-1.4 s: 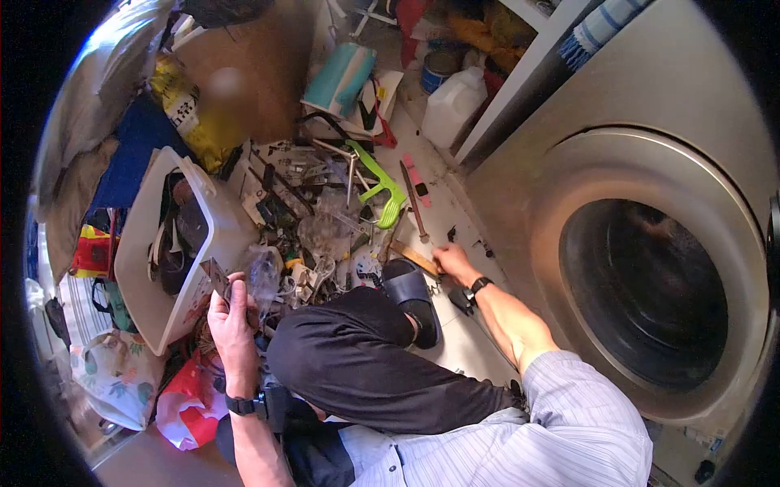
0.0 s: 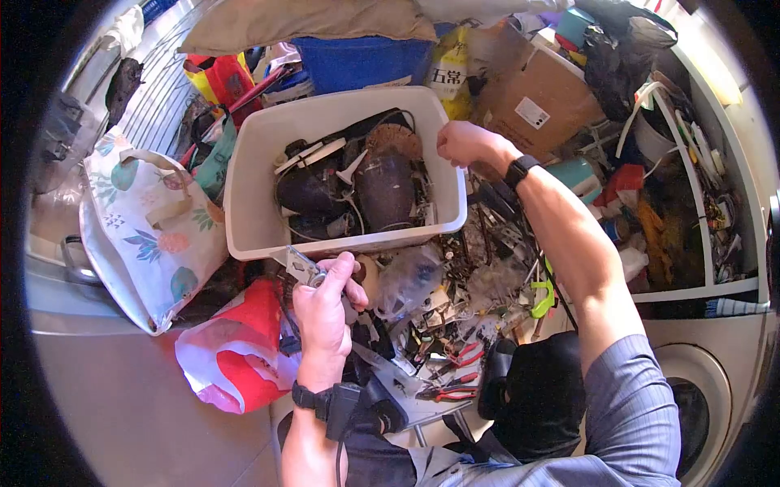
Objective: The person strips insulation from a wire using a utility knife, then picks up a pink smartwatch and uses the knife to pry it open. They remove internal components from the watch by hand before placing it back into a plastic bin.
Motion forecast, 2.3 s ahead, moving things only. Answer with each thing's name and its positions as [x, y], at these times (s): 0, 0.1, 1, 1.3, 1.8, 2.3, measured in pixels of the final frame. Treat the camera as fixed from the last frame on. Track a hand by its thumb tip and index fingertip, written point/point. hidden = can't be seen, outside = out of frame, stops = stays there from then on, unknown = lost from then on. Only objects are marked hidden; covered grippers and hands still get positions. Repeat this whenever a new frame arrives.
metal utility knife: [306, 270] [304, 267] [309, 248] [345, 246] [458, 152] [466, 152]
left hand: [344, 256]/[350, 271] [344, 256]/[348, 266] [329, 242]/[338, 247] [365, 239]/[374, 229] [393, 211]/[391, 205] [422, 204]/[433, 196]
right hand: [445, 155]/[448, 155] [436, 152]/[440, 153] [451, 164]/[450, 160] [412, 258]/[395, 229] [451, 162]/[453, 165] [455, 164]/[458, 161]

